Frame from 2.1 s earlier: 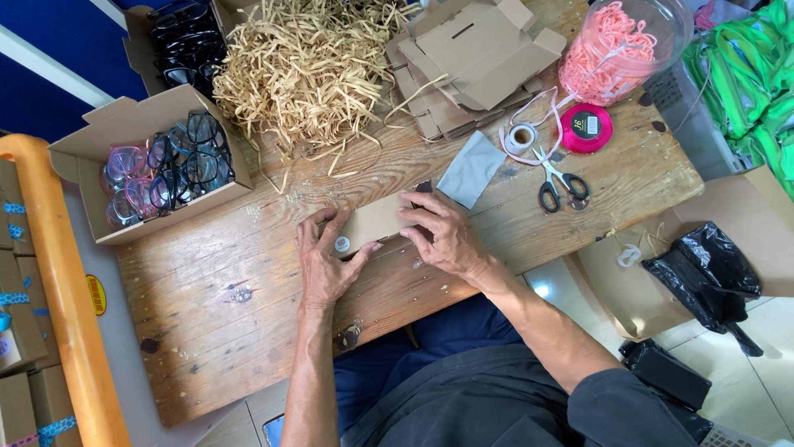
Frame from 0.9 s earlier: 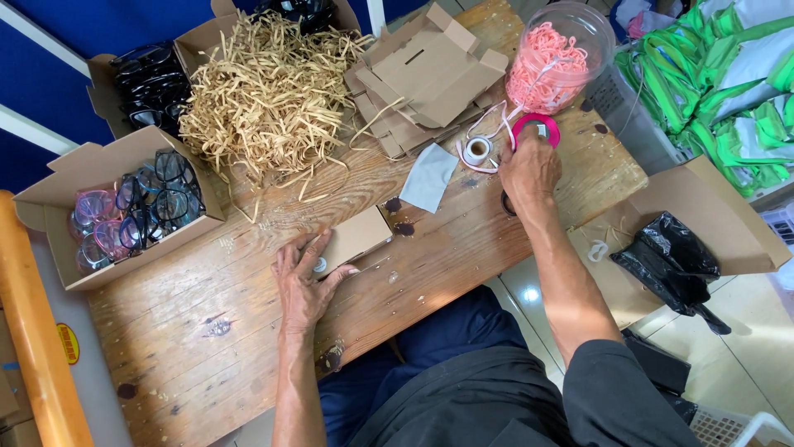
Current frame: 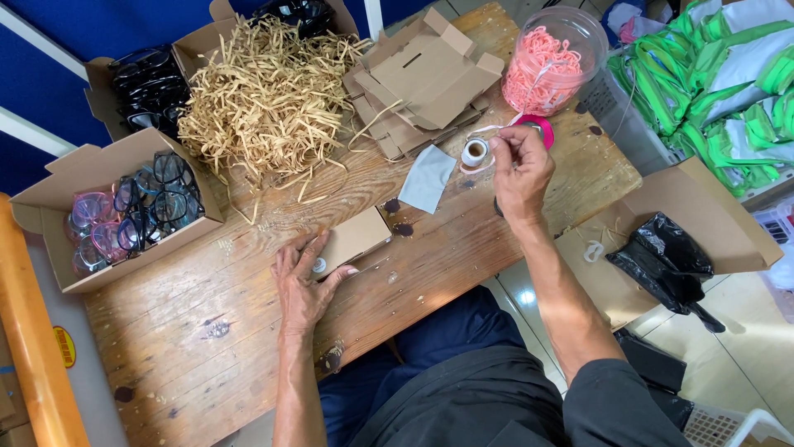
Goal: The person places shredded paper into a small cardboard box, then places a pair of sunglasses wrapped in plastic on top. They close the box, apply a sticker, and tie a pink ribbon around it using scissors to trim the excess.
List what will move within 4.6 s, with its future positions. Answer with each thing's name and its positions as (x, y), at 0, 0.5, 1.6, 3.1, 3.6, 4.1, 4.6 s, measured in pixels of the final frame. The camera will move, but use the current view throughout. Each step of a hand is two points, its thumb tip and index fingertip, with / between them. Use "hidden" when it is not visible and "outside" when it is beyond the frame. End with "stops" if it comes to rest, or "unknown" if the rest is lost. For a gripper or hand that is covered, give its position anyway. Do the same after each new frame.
small cardboard box with round sticker: (351, 241) (349, 239) (342, 247) (327, 239) (337, 244) stops
pale pink ribbon: (493, 132) (429, 191) (415, 203) (420, 214) (416, 213) (416, 221) (399, 237)
left hand: (354, 270)/(327, 231) (352, 267)/(325, 230) (350, 272)/(323, 236) (333, 266)/(301, 231) (348, 268)/(323, 233) (349, 270)/(303, 222) (343, 272)/(296, 223)
right hand: (498, 137)/(500, 132) (330, 329)/(315, 337) (368, 210)/(367, 208) (373, 237)/(371, 228) (358, 247)/(359, 238) (378, 258)/(377, 252) (340, 258)/(338, 249)

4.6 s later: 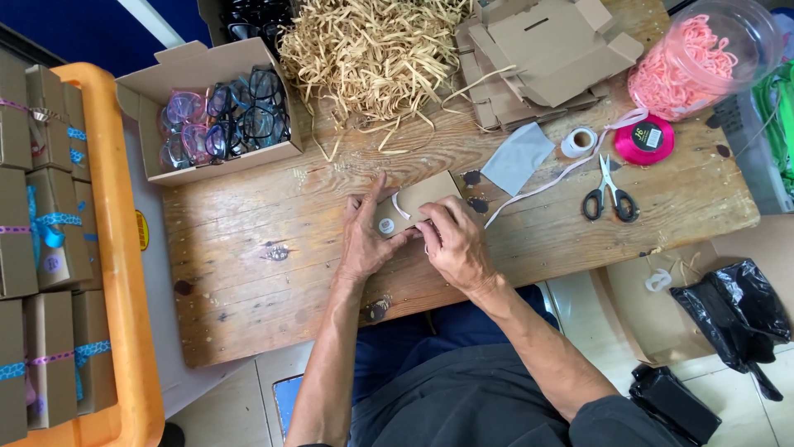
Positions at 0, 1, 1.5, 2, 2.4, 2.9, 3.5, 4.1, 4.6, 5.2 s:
small cardboard box with round sticker: (418, 205) (421, 204) (421, 204) (420, 205) (420, 204) (416, 209) (422, 207) (431, 197) stops
pale pink ribbon: (494, 216) (441, 218) (445, 221) (425, 235) (410, 240) (399, 202) (412, 173) (438, 166) (436, 168) (445, 171)
left hand: (413, 235)/(382, 174) (422, 233)/(405, 192) (422, 232)/(408, 191) (420, 234)/(400, 186) (408, 235)/(373, 172) (420, 234)/(401, 193) (437, 227)/(418, 193) (429, 228)/(418, 173) (433, 198)/(429, 194) (432, 206)/(426, 206)
right hand: (419, 220)/(421, 211) (423, 321)/(426, 333) (468, 222)/(468, 225) (437, 258)/(434, 258) (416, 237)/(390, 240) (398, 193)/(398, 194) (412, 167)/(416, 166) (430, 139)/(438, 143) (433, 141)/(431, 136) (452, 112)/(447, 101)

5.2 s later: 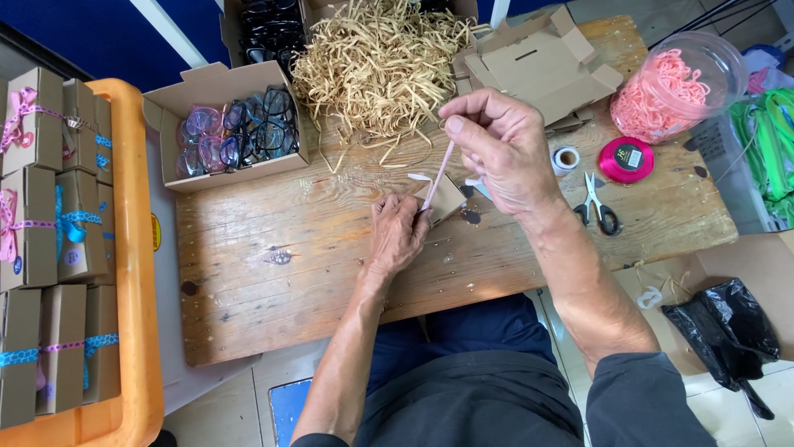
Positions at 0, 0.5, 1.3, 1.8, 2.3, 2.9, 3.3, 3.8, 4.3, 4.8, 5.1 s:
small cardboard box with round sticker: (431, 206) (418, 212) (416, 209) (417, 212) (417, 209) (419, 200) (411, 200) stops
pale pink ribbon: (438, 178) (415, 182) (409, 168) (412, 167) (412, 166) (414, 151) (408, 166) (398, 155) (399, 158) (405, 160) (406, 158)
left hand: (427, 213)/(422, 213) (416, 201)/(419, 209) (413, 163)/(416, 159) (419, 167)/(414, 164) (424, 166)/(420, 165) (423, 165)/(422, 164) (411, 162)/(411, 164) (390, 145)/(389, 139) (389, 134)/(387, 124) (398, 133)/(394, 122) (402, 129)/(397, 117)
right hand: (442, 121)/(438, 112) (435, 184)/(434, 180) (420, 193)/(416, 194) (415, 134)/(418, 139) (410, 142)/(424, 133) (411, 132)/(424, 120) (424, 172)/(416, 169) (411, 188)/(413, 192) (412, 202)/(411, 193) (409, 207)/(408, 187) (407, 205)/(408, 186)

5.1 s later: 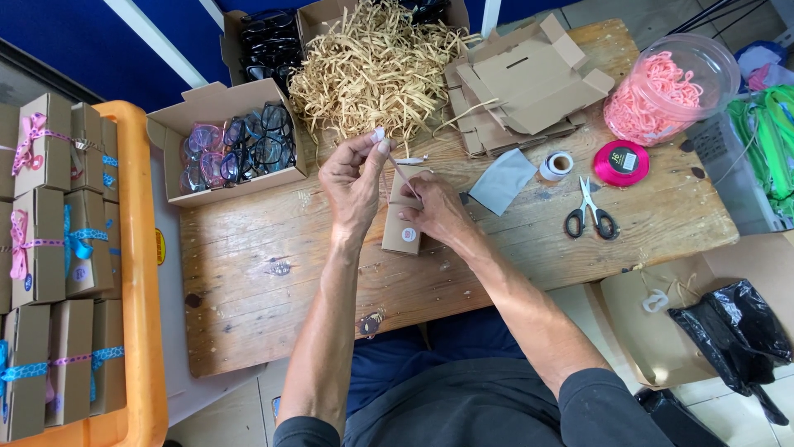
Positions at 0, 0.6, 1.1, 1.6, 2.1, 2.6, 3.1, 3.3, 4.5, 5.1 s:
pale pink ribbon: (398, 169) (398, 186) (403, 189) (421, 201) (421, 208) (426, 205) stops
left hand: (389, 141)/(384, 131) (388, 154)/(386, 148) (392, 159)/(389, 154) (419, 191)/(419, 194) (424, 203)/(423, 207) (426, 204)/(426, 206) (424, 201)/(424, 206) (423, 203)/(423, 207) (426, 206)/(426, 208) (431, 211)/(425, 203)
right hand: (402, 214)/(403, 195) (403, 231)/(406, 217) (412, 222)/(416, 212) (438, 165)/(412, 181) (418, 179)/(416, 184) (439, 170)/(448, 163) (553, 199)/(570, 193) (581, 225)/(603, 223) (453, 170)/(462, 155) (573, 231)/(597, 224)

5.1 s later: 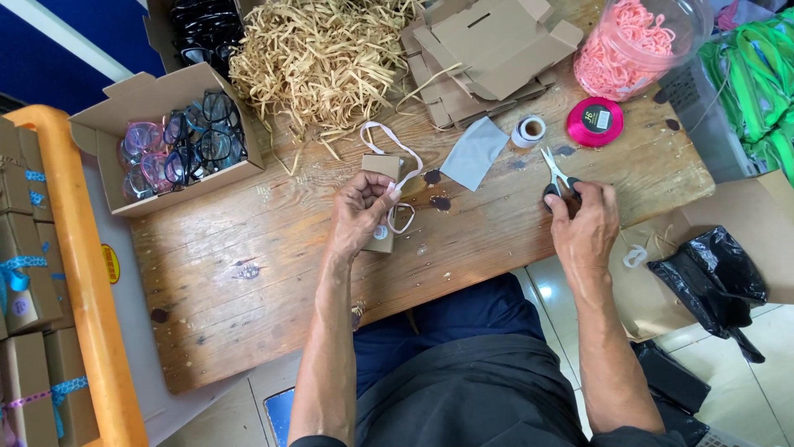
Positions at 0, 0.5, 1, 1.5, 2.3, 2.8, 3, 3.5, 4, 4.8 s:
pale pink ribbon: (396, 191) (391, 193) (400, 198) (399, 197) (399, 201) (401, 218) (402, 217) (401, 215) (403, 210) (404, 209)
black-handled scissors: (558, 181) (564, 198) (451, 229) (436, 228) (426, 221) (461, 212) (518, 201) stops
pale pink ribbon offcut: hidden hidden hidden hidden hidden (386, 144) (386, 144) (392, 147) (593, 194) hidden
left hand: (400, 194)/(393, 185) (389, 197)/(383, 178) (396, 198)/(397, 191) (395, 206)/(399, 195) (400, 215)/(402, 198) (398, 217)/(400, 197) (398, 214)/(401, 196) (398, 214)/(400, 195) (399, 203)/(398, 184) (396, 194)/(392, 176)
right hand: (550, 199)/(574, 189) (563, 218)/(582, 209) (457, 247)/(464, 243) (441, 240)/(451, 243) (428, 234)/(444, 236) (472, 229)/(477, 226) (525, 216)/(531, 198) (415, 201)/(406, 198) (667, 177)/(663, 172) (768, 182)/outside

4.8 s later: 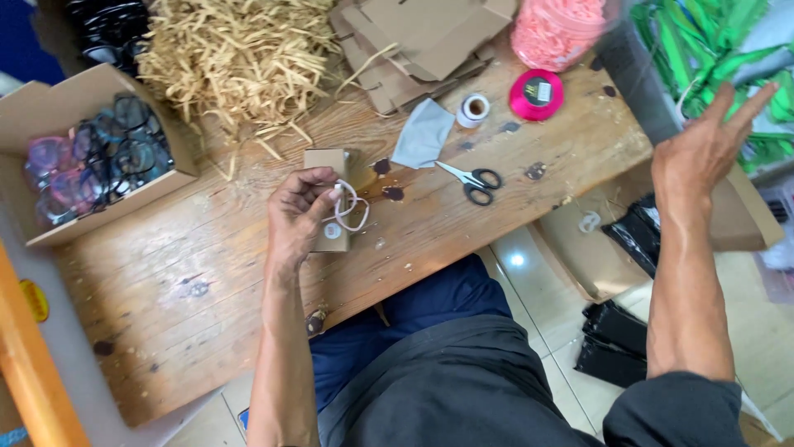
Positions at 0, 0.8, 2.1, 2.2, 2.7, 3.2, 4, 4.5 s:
small cardboard box with round sticker: (328, 200) (328, 200) (306, 215) (308, 215) (311, 211) stops
pale pink ribbon: (349, 206) (321, 190) (265, 189) (265, 188) (278, 183) (285, 181) (293, 192) (270, 219)
left hand: (338, 192)/(331, 173) (313, 204)/(303, 186) (268, 183)/(266, 186) (267, 186)/(267, 188) (285, 201)/(274, 178) (294, 194)/(270, 181) (335, 229)/(283, 210) (325, 230)/(271, 201)
right hand: (692, 139)/(729, 85) (321, 197)/(325, 179) (267, 195)/(267, 190) (268, 191)/(271, 186) (270, 191)/(279, 180) (270, 189)/(285, 163) (274, 168)/(274, 165) (251, 217)/(252, 223)

